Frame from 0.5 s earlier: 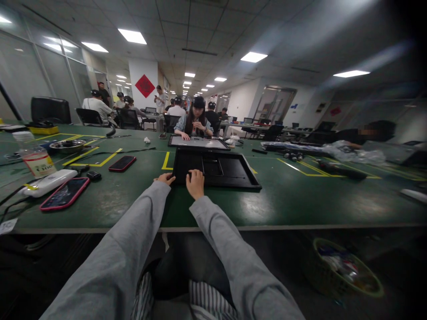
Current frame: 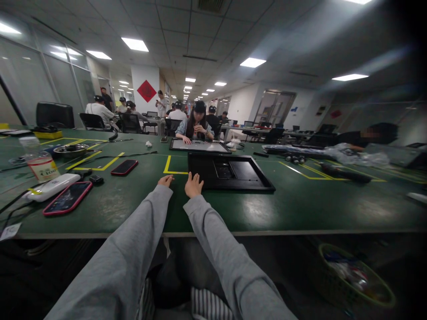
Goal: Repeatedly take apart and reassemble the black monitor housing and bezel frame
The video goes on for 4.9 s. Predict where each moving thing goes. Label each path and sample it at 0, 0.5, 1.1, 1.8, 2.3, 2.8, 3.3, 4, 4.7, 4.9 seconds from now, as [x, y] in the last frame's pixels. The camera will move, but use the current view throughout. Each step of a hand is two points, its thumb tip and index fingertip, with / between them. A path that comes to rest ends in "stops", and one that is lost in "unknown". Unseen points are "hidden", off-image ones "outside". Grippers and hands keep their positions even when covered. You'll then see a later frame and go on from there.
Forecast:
black monitor housing: [228, 172] [263, 171] [274, 175] [274, 175] [258, 177] [208, 178] stops
black bezel frame: [228, 171] [263, 170] [275, 168] [274, 174] [259, 175] [210, 177] [210, 177] [210, 177] [206, 173] [206, 173]
left hand: [174, 176]/[174, 175] [176, 176]/[176, 176] [174, 179]/[176, 179] [174, 181]/[176, 180] [173, 180]/[176, 179] [163, 174]/[166, 171] [161, 182]/[165, 175] [172, 186]/[169, 180] [166, 181]/[163, 175] [166, 181]/[163, 175]
right hand: [190, 183]/[190, 172] [230, 180]/[234, 176] [239, 175]/[243, 177] [240, 181]/[242, 179] [217, 182]/[216, 179] [163, 193]/[158, 187] [201, 176]/[198, 175] [255, 186]/[257, 185] [252, 183]/[250, 180] [250, 184]/[251, 180]

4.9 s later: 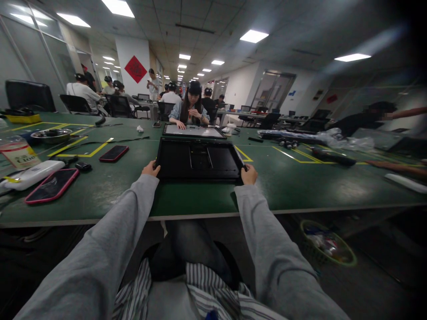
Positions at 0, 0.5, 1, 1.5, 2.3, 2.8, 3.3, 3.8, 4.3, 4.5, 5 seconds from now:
black monitor housing: [200, 161] [190, 158] stops
black bezel frame: [200, 158] [190, 157] stops
left hand: [159, 167]/[156, 161] [147, 164]/[143, 159] [148, 163]/[143, 161] [149, 164]/[144, 160] [147, 166]/[146, 162] stops
right hand: [244, 169]/[245, 164] [232, 165]/[232, 161] [232, 166]/[232, 162] [232, 167]/[232, 161] stops

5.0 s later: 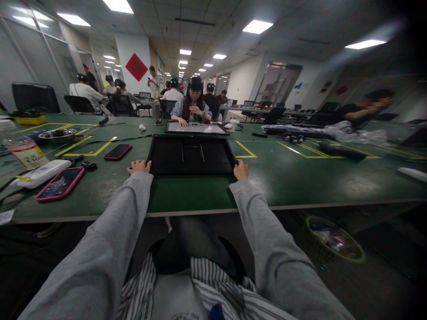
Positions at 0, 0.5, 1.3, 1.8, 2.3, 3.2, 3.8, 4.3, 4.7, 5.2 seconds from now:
black monitor housing: [192, 155] [193, 155] [193, 155] [194, 156] [243, 159] [288, 159] stops
black bezel frame: [192, 154] [193, 154] [193, 154] [194, 155] [243, 158] [305, 143] [212, 130] [189, 157] stops
left hand: [150, 161]/[147, 162] [151, 161]/[147, 163] [151, 161]/[147, 162] [151, 164]/[148, 158] [191, 161]/[195, 161] [154, 163]/[156, 164] [150, 160]/[153, 162] [149, 157]/[151, 157] [165, 166]/[164, 163] [195, 181]/[194, 175]
right hand: [237, 166]/[237, 160] [229, 156]/[234, 148] [194, 161]/[194, 152] [195, 162]/[193, 153] [199, 161]/[200, 159] [274, 159]/[280, 161] [215, 166]/[220, 167] [200, 180]/[203, 177] [224, 161]/[224, 161] [263, 172]/[263, 164]

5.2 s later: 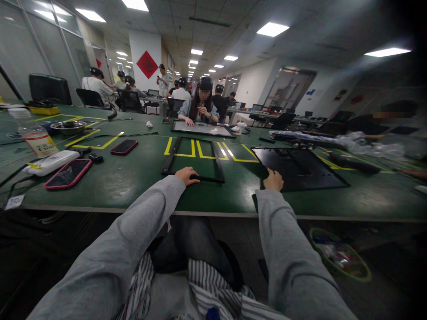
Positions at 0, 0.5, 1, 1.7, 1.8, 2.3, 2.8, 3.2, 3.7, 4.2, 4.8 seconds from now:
black monitor housing: [298, 168] [281, 168] [221, 158] [207, 157] [207, 157] [207, 157] [207, 157] [207, 157] [207, 157] [200, 157] [199, 157]
black bezel frame: [195, 159] [184, 146] [182, 146] [186, 150] [187, 150] [192, 138] [209, 149] [207, 154] [204, 157] [201, 156] [197, 154]
left hand: [198, 182]/[198, 176] [186, 157]/[183, 155] [183, 154]/[180, 156] [195, 167]/[188, 165] [197, 169]/[189, 167] [189, 165]/[185, 170] [196, 171]/[193, 172] [196, 170]/[193, 172] [181, 158]/[162, 152] [161, 156]/[151, 151] [155, 160]/[152, 152]
right hand: [268, 178]/[268, 170] [244, 176]/[240, 166] [198, 177]/[192, 166] [222, 144]/[214, 152] [213, 147]/[212, 151] [212, 158]/[214, 158] [226, 169]/[232, 165] [226, 171]/[232, 167] [223, 173]/[230, 169] [227, 171]/[234, 164] [240, 166]/[243, 164]

